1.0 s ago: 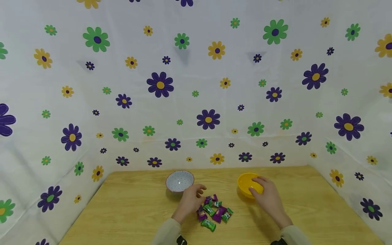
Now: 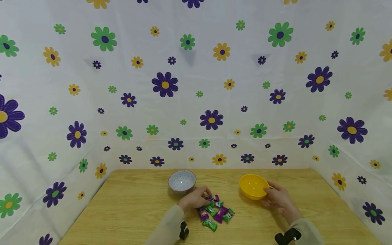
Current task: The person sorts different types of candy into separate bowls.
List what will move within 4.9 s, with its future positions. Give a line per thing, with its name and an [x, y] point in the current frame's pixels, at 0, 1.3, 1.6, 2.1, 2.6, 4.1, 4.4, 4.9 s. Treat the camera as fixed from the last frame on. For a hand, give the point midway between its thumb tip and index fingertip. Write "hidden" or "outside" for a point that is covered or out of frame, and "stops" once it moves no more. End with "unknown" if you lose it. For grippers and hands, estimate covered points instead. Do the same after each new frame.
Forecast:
purple wrapped candy: [213, 199] [213, 195] [213, 193] [218, 186] [226, 183] [249, 183] [255, 191] [255, 191]
left hand: [204, 195] [206, 193] [207, 191] [210, 184] [219, 182] [239, 181] [239, 178] [230, 177]

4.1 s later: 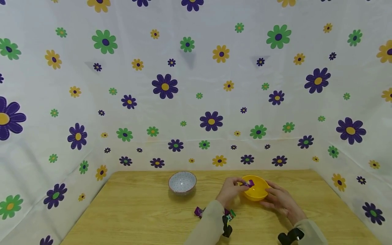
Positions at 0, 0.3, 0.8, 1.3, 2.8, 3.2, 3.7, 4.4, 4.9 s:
purple wrapped candy: [249, 184] [256, 192] stops
left hand: [239, 181] [239, 179] [230, 178] [218, 186] [214, 203] [216, 205] [215, 208] [215, 207] [213, 204]

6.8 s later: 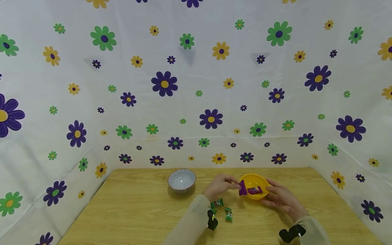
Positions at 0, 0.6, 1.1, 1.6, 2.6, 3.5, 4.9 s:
purple wrapped candy: [243, 188] [250, 185] [251, 186] [252, 189] stops
left hand: [231, 181] [237, 179] [238, 180] [236, 178] [211, 179] [196, 184] [194, 205]

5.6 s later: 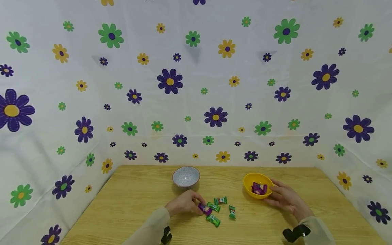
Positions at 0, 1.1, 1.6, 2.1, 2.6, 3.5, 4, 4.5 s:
purple wrapped candy: [205, 209] [217, 196] [229, 189] [242, 184] [250, 183] [256, 187] stops
left hand: [197, 204] [209, 192] [221, 186] [235, 181] [241, 179] [247, 182] [236, 180] [226, 178]

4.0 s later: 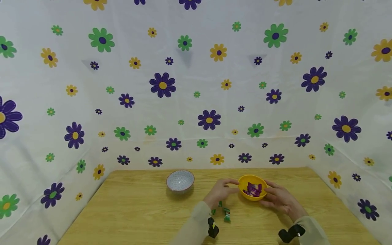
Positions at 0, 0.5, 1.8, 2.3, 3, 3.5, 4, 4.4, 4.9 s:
left hand: [230, 182] [220, 180] [181, 175] [170, 172] [165, 174] stops
right hand: [254, 181] [254, 181] [254, 181] [257, 180] [238, 186] [225, 202] [218, 206] stops

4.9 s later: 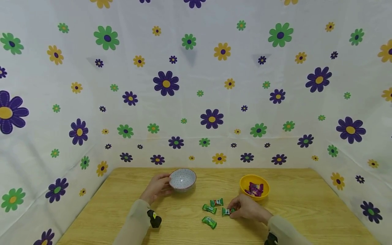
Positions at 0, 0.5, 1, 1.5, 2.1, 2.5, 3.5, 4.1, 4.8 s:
green wrapped candy: [228, 212] [229, 212] [229, 210] [228, 203] [224, 189] [213, 186] [194, 177] [189, 176] [189, 176]
right hand: [221, 208] [221, 208] [220, 206] [217, 200] [215, 186] [204, 182] [187, 176] [184, 174] [183, 174]

